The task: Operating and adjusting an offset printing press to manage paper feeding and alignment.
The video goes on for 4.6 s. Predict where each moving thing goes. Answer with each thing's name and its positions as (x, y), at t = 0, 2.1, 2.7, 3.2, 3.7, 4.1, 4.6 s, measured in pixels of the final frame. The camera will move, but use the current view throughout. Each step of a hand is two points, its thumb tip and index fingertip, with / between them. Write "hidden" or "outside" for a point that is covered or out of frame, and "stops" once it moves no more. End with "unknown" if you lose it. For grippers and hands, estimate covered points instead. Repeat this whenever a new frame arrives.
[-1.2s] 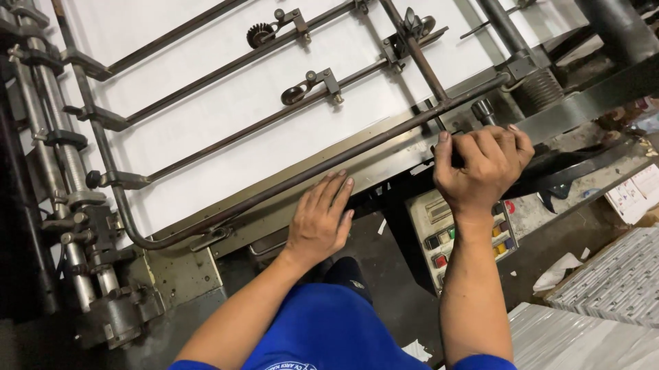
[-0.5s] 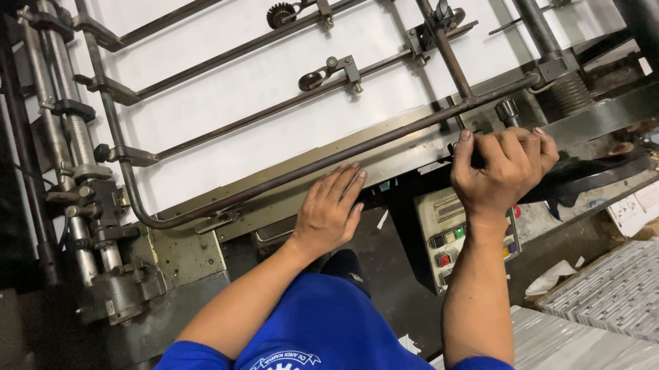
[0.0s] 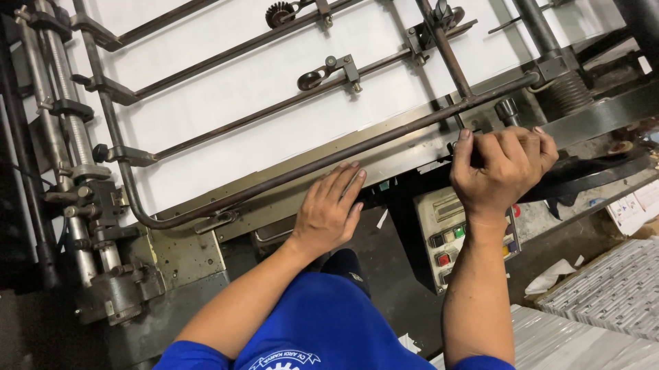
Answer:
right hand: (474, 138)/(478, 147) (512, 168)/(512, 171) (487, 153)/(477, 158) (477, 133)/(479, 142) (473, 124)/(477, 138) stops

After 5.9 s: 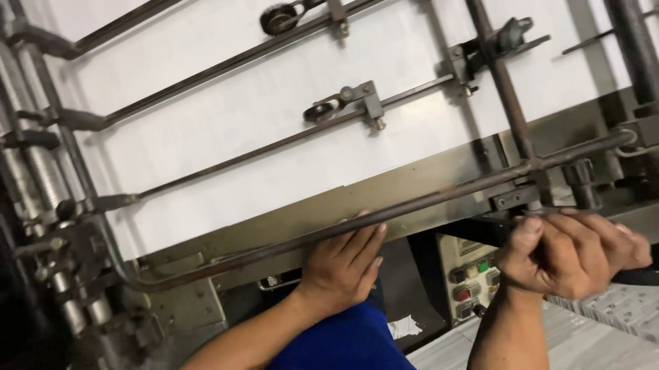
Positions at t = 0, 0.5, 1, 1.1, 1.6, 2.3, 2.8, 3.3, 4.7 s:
left hand: (377, 261)/(381, 228) (375, 276)/(379, 243) (376, 276)/(379, 241) (376, 276)/(378, 240) (382, 268)/(386, 231) (386, 275)/(392, 239) (385, 276)/(394, 243) (386, 274)/(391, 239) (380, 268)/(381, 225)
right hand: (531, 224)/(530, 221) (545, 238)/(534, 227) (557, 218)/(544, 214) (558, 222)/(545, 223) (538, 217)/(532, 226) (544, 223)/(542, 230) (544, 225)/(542, 235) (545, 224)/(542, 233) (540, 208)/(536, 213)

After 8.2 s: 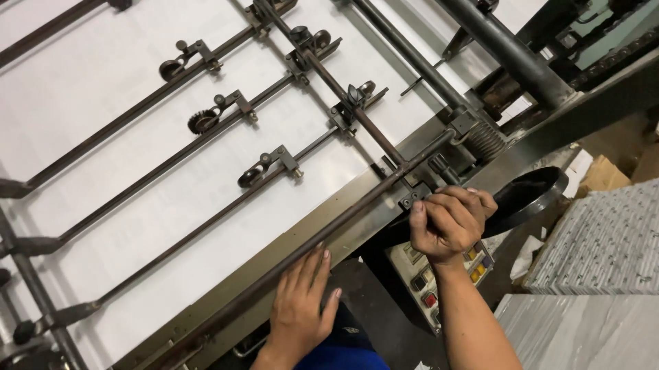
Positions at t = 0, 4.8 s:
left hand: (337, 292)/(326, 252) (326, 304)/(316, 275)
right hand: (420, 198)/(423, 204) (451, 206)/(443, 202)

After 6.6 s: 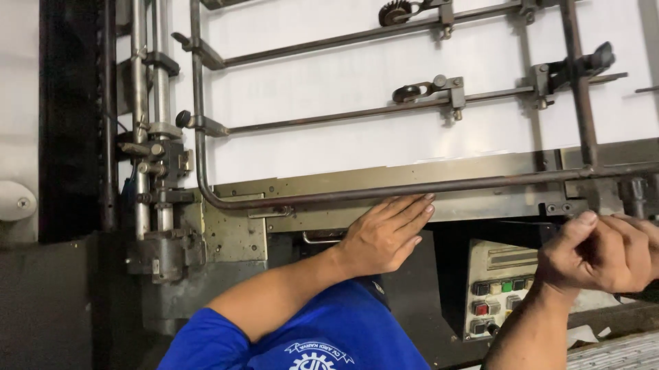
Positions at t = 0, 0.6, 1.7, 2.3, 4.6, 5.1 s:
right hand: (596, 219)/(587, 217) (584, 211)/(579, 217) (599, 203)/(594, 216) (597, 204)/(589, 216) (599, 223)/(587, 225) (591, 228)/(578, 223)

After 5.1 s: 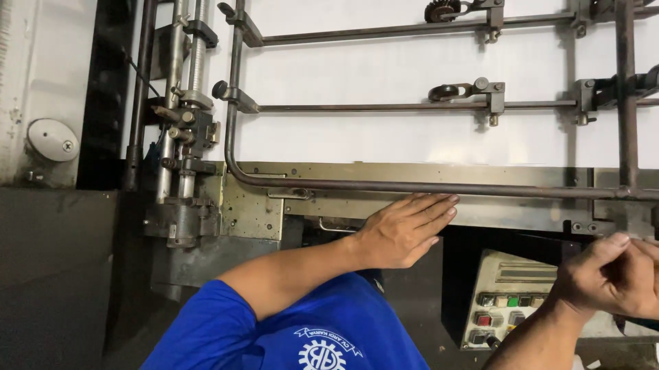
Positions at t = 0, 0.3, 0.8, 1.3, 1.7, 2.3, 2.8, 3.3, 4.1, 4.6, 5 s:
left hand: (436, 239)/(452, 208) (436, 239)/(454, 210) (437, 239)/(456, 209) (453, 239)/(473, 210) (447, 227)/(474, 215) (446, 229)/(473, 218) (457, 233)/(481, 220) (463, 233)/(474, 223) (438, 235)/(458, 221) (435, 240)/(456, 220) (451, 245)/(463, 210)
right hand: (625, 249)/(611, 242) (626, 248)/(614, 237) (628, 247)/(616, 239) (633, 237)/(629, 247) (656, 241)/(649, 256) outside/(652, 273) outside/(649, 278) (652, 275)/(648, 291) (621, 264)/(614, 264) unknown

